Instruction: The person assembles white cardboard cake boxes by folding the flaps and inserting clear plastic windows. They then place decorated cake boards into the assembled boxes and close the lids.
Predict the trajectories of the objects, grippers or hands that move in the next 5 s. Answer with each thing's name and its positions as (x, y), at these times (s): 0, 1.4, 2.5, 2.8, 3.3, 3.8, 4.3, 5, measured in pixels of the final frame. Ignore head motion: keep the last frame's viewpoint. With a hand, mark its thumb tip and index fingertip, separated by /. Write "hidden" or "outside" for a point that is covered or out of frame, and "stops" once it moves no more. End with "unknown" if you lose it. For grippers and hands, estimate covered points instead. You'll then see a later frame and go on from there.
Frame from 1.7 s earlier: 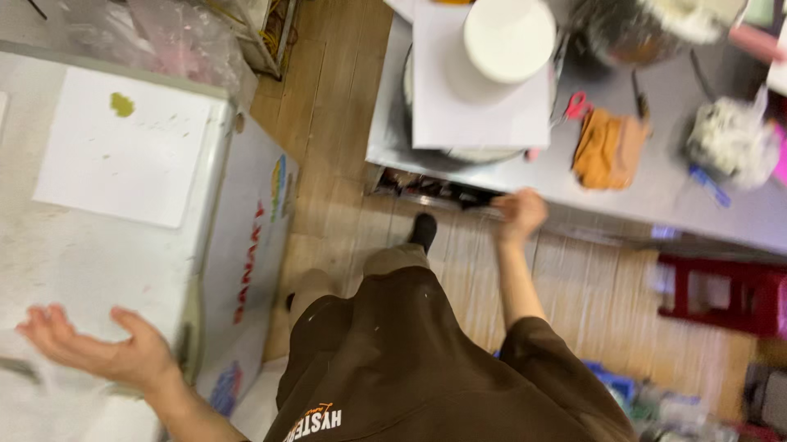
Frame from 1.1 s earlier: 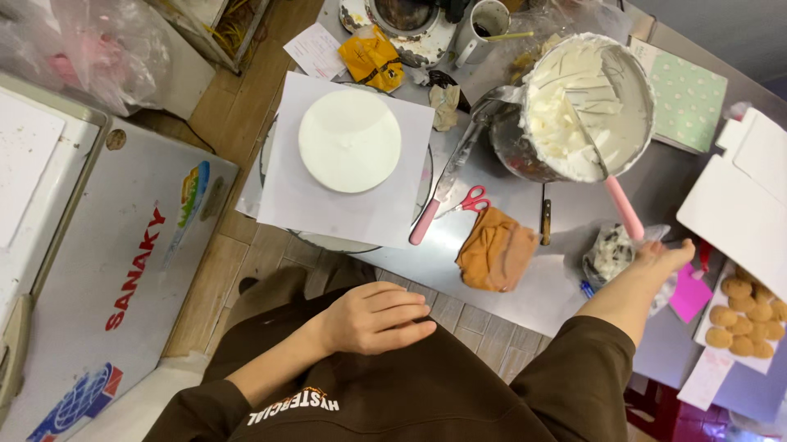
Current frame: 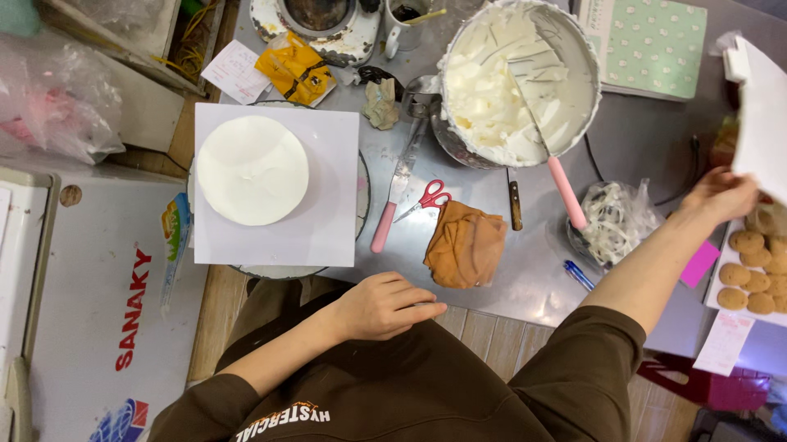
white cardboard cake box with window: (762, 117) outside outside outside outside outside outside (185, 362)
left hand: (418, 318)/(442, 308) outside outside outside outside outside outside (138, 422)/(181, 366)
right hand: (768, 162)/(763, 159) (135, 415)/(135, 388) outside outside outside outside outside outside/(198, 335)

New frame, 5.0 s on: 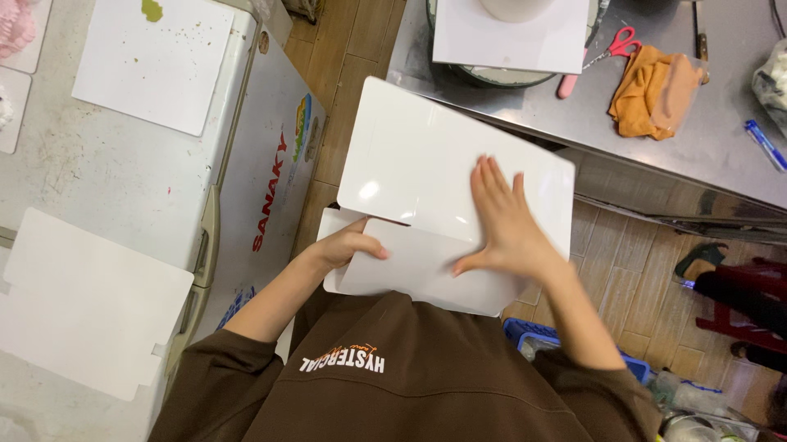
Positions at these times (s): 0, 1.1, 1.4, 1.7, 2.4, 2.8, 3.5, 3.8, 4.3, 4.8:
white cardboard cake box with window: (449, 196) (477, 141) (419, 196) (404, 218) (380, 211) (388, 207) (406, 210) (405, 214) (410, 213) (423, 200)
left hand: (380, 252)/(400, 222) (374, 197)/(354, 157) (379, 206)/(366, 182) (396, 222)/(384, 194) (444, 203)/(435, 198) (437, 198)/(432, 192) (426, 198)/(422, 186) (415, 194)/(410, 191) (409, 189)/(411, 174) (323, 139)/(335, 161)
right hand: (454, 274)/(480, 167) (492, 198)/(496, 190) (551, 179)/(560, 165) (441, 210)/(448, 184) (436, 208)/(448, 203) (443, 209)/(451, 202) (451, 209)/(460, 201) (451, 211)/(458, 203) (454, 213)/(461, 205) (493, 202)/(498, 187)

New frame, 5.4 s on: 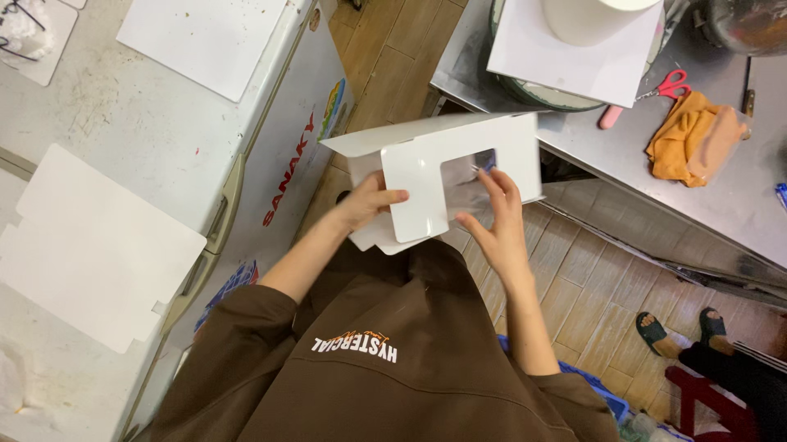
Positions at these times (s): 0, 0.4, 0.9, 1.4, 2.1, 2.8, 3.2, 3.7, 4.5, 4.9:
white cardboard cake box with window: (437, 176) (426, 194) (403, 225) (410, 217) (396, 234) (387, 190) (425, 175) (438, 223) (435, 228) (433, 226)
left hand: (404, 193)/(412, 176) (424, 196)/(440, 188) (412, 217)/(410, 185) (393, 210)/(375, 171) (396, 204)/(404, 145) (391, 165)/(369, 144) (405, 182)/(384, 178) (408, 242)/(391, 207) (414, 220)/(417, 202) (406, 216)/(401, 197)
right hand: (455, 216)/(482, 171) (425, 225)/(478, 157) (441, 223)/(464, 179) (438, 220)/(467, 175) (430, 235)/(436, 197) (433, 255)/(436, 222) (421, 193)/(465, 149) (444, 234)/(442, 162) (430, 227)/(440, 170) (436, 214)/(442, 171)

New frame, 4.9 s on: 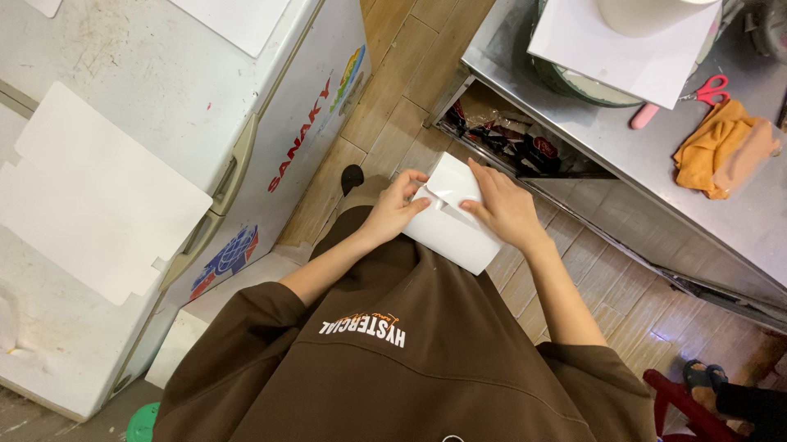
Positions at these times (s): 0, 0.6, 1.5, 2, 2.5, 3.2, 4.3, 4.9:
white cardboard cake box with window: (455, 215) (459, 209) (493, 229) (496, 208) (512, 207) (349, 246) (79, 286) (115, 258)
left hand: (429, 200)/(425, 181) (440, 230)/(425, 167) (415, 180)/(425, 125) (462, 215)/(471, 189) (463, 237)/(474, 203) (321, 255)/(301, 242) (90, 310)/(68, 301) (130, 280)/(104, 273)
right hand: (461, 203)/(473, 159) (462, 195)/(474, 166) (563, 188)/(553, 168) (487, 214)/(492, 178) (488, 219)/(488, 184) (355, 229)/(343, 208) (149, 87)/(138, 70) (157, 106)/(126, 73)

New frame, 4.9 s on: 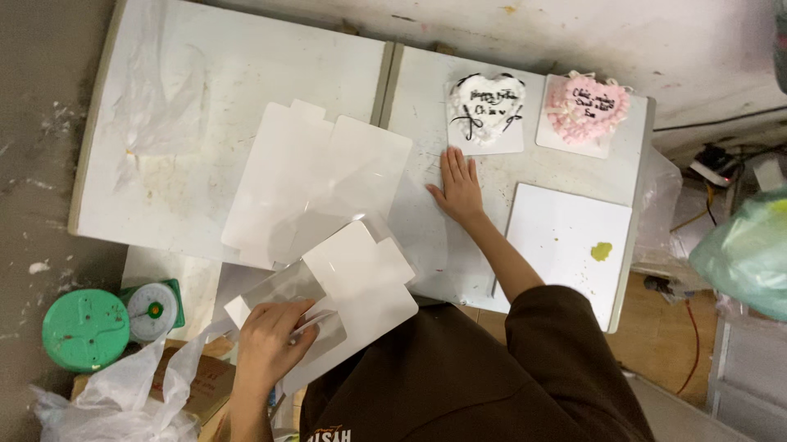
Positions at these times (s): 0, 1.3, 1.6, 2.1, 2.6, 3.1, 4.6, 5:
white cardboard cake box with window: (326, 301) (319, 294) (315, 294) (328, 283) (455, 203) (474, 190) (472, 176) (475, 179)
white heart cake on board: (486, 108) (488, 116) (488, 122) (520, 212) (570, 331) (545, 301) (469, 190) (467, 205)
left hand: (312, 325)/(309, 303) (298, 317)/(300, 295) (296, 317)/(298, 296) (308, 296)/(314, 278) (441, 191)/(467, 183) (473, 245)/(471, 218) (465, 203)/(463, 207) (467, 202)/(464, 205)
right hand: (430, 184)/(447, 152) (480, 169)/(475, 163) (483, 166)/(479, 165) (558, 251)/(546, 251) (609, 355)/(596, 347) (584, 309)/(568, 315) (494, 211)/(490, 198) (493, 242)/(484, 229)

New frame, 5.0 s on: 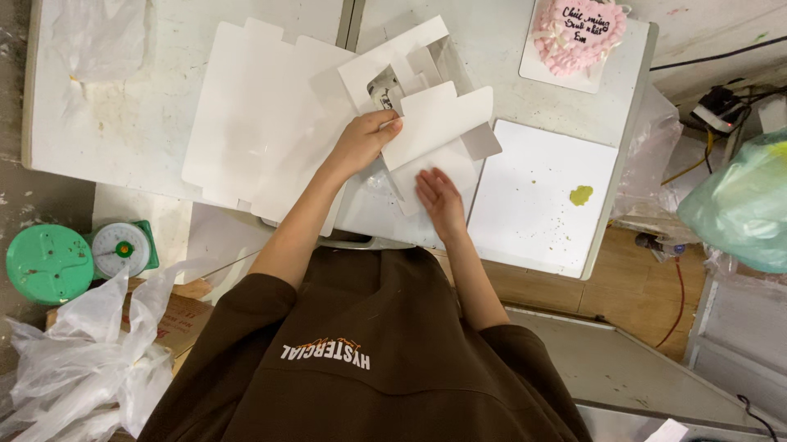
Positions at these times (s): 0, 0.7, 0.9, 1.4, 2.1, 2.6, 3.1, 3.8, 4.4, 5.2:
white cardboard cake box with window: (418, 104) (409, 113) (404, 117) (401, 117) (403, 112) (403, 112) (401, 102) (413, 95) (421, 98) (422, 97)
left hand: (400, 123)/(401, 130) (384, 129)/(378, 136) (369, 171)/(356, 146) (379, 201)/(368, 138) (387, 165)/(366, 133) (387, 162)/(364, 130) (377, 175)/(329, 103) (380, 164)/(347, 104) (359, 172)/(381, 156) (388, 163)/(350, 127)
right hand: (439, 180)/(433, 167) (445, 196)/(438, 188) (472, 207)/(470, 197) (449, 192)/(454, 134) (432, 177)/(432, 174) (442, 155)/(450, 122) (448, 145)/(451, 124) (446, 154)/(454, 151) (446, 156)/(463, 151) (457, 179)/(466, 158)

